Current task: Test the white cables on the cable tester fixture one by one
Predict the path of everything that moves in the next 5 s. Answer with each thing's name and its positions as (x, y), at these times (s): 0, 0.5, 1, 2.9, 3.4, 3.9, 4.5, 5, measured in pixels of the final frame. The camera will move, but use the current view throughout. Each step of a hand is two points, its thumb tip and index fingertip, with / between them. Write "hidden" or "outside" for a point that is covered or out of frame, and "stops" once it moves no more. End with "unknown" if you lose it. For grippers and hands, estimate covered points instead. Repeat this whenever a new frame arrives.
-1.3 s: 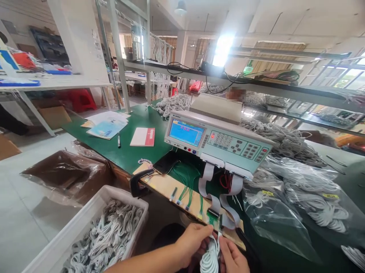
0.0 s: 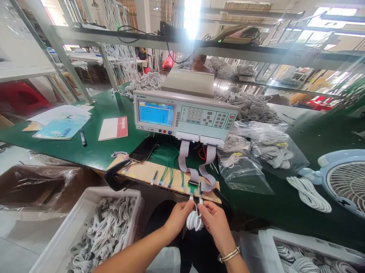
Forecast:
coiled white cable: hidden hidden hidden hidden hidden outside (187, 240) (194, 231)
coiled white cable: hidden hidden hidden hidden hidden hidden (217, 261) (211, 251)
left hand: (192, 201)/(195, 214) (193, 199)/(194, 208) (194, 190)/(199, 198) outside/(181, 261) unknown

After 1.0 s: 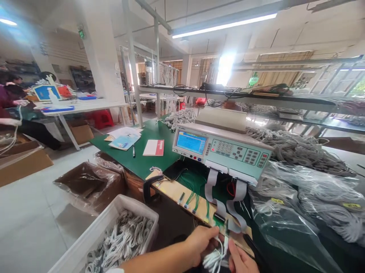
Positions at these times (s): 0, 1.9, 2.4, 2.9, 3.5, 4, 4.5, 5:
left hand: (218, 225)/(223, 239) outside unknown

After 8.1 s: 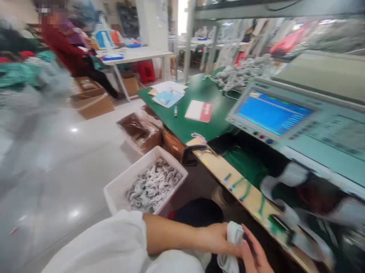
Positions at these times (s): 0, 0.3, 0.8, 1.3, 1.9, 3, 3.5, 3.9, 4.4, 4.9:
coiled white cable: (232, 246) (250, 272) outside outside outside outside hidden hidden hidden hidden
left hand: (245, 254)/(243, 248) (262, 261)/(259, 249) (280, 272)/(271, 255) (282, 262)/(273, 261) (282, 254)/(277, 259) unknown

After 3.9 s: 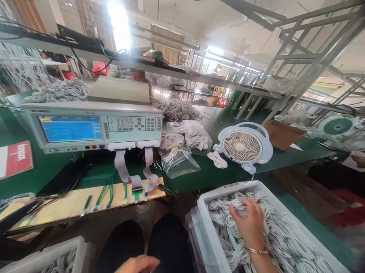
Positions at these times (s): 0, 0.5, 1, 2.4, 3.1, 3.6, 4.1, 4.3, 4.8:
coiled white cable: (241, 210) (145, 234) (136, 238) (151, 214) (148, 213) (139, 225) hidden hidden hidden
coiled white cable: hidden (171, 247) (154, 235) (156, 240) (157, 228) (148, 242) (137, 259) (128, 238) (142, 229)
right hand: (230, 205)/(239, 202) (160, 224)/(155, 227) (144, 217)/(142, 208) (146, 200)/(145, 199) (146, 196)/(147, 203) (139, 209)/(143, 216) (125, 218)/(122, 227) (127, 220)/(128, 214) (141, 213)/(140, 209)

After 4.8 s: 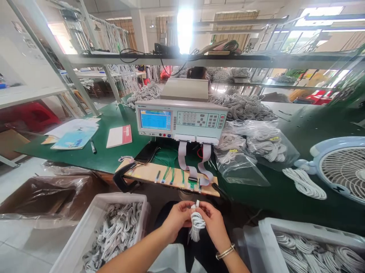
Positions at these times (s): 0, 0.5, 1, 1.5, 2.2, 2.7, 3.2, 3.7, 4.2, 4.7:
coiled white cable: (197, 222) (200, 216) (200, 211) (199, 216) (202, 220) (181, 252) hidden hidden hidden hidden
coiled white cable: hidden hidden hidden hidden outside (310, 267) (242, 237) (192, 216) (194, 220) (199, 215)
coiled white cable: hidden hidden hidden hidden hidden hidden hidden (211, 234) (211, 241) (212, 241)
left hand: (196, 209)/(196, 208) (194, 202)/(192, 204) (193, 193)/(192, 199) (193, 200)/(194, 200) (200, 200)/(204, 202) (191, 233)/(190, 239) (204, 228)/(209, 234) (199, 219)/(197, 205) (197, 219)/(198, 210) (196, 203)/(196, 203)
right hand: (198, 208)/(195, 204) (200, 198)/(198, 195) (202, 199)/(199, 197) (227, 210)/(223, 212) outside (316, 272)/(316, 263) unknown

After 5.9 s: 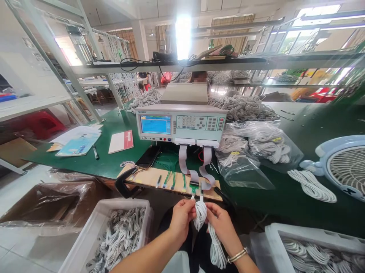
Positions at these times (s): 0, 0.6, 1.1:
coiled white cable: (217, 249) (209, 218) (209, 226)
left hand: (194, 198)/(192, 206) (191, 191)/(198, 196) (193, 193)/(197, 200)
right hand: (203, 207)/(200, 203) (202, 199)/(198, 200) (199, 199)/(197, 205)

